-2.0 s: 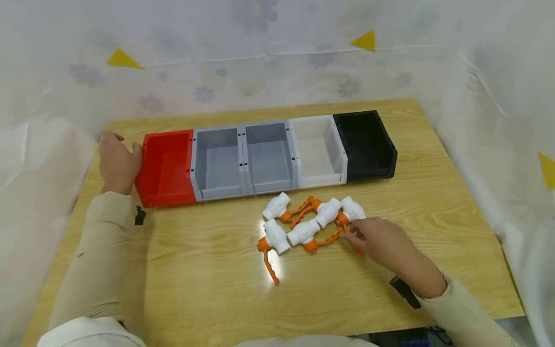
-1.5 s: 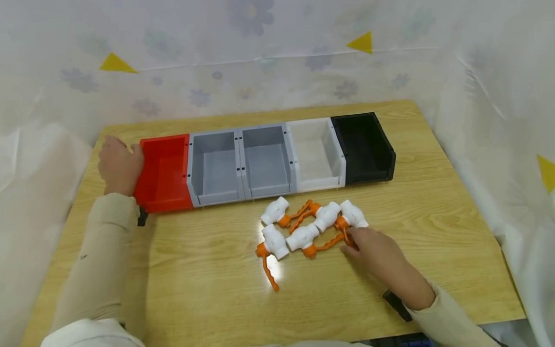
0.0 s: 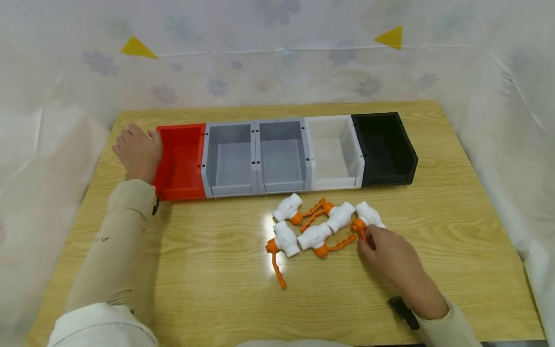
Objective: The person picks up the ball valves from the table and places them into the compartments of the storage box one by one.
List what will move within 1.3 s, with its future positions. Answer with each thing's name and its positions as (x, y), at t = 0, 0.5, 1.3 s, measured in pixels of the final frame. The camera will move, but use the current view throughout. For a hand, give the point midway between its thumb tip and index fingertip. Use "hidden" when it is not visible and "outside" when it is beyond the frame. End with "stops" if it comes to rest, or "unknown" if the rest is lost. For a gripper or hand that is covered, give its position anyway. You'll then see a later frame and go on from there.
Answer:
white ball valve with orange handle: (366, 219) (370, 217) (385, 207)
right hand: (367, 244) (375, 240) (394, 225)

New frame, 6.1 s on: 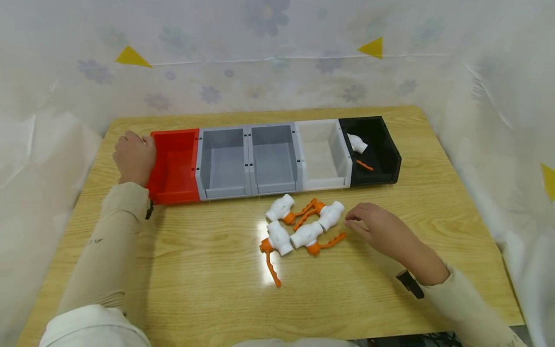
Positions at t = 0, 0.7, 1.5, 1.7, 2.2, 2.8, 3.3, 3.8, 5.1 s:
white ball valve with orange handle: (310, 238) (310, 238) (309, 239) (308, 236) (308, 236) (310, 238) (313, 234) (329, 199) hidden
right hand: (349, 224) (332, 246) (332, 246) (331, 246) (332, 243) (334, 246) (338, 245) (349, 220) unknown

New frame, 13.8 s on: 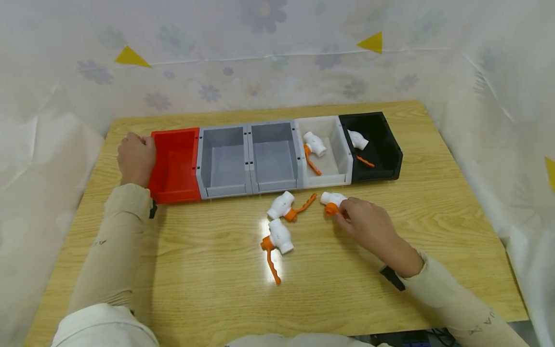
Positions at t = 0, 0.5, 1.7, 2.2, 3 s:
white ball valve with orange handle: (333, 203) (322, 199) (275, 168) (266, 168) hidden
right hand: (342, 217) (332, 215) (286, 183) (273, 182) unknown

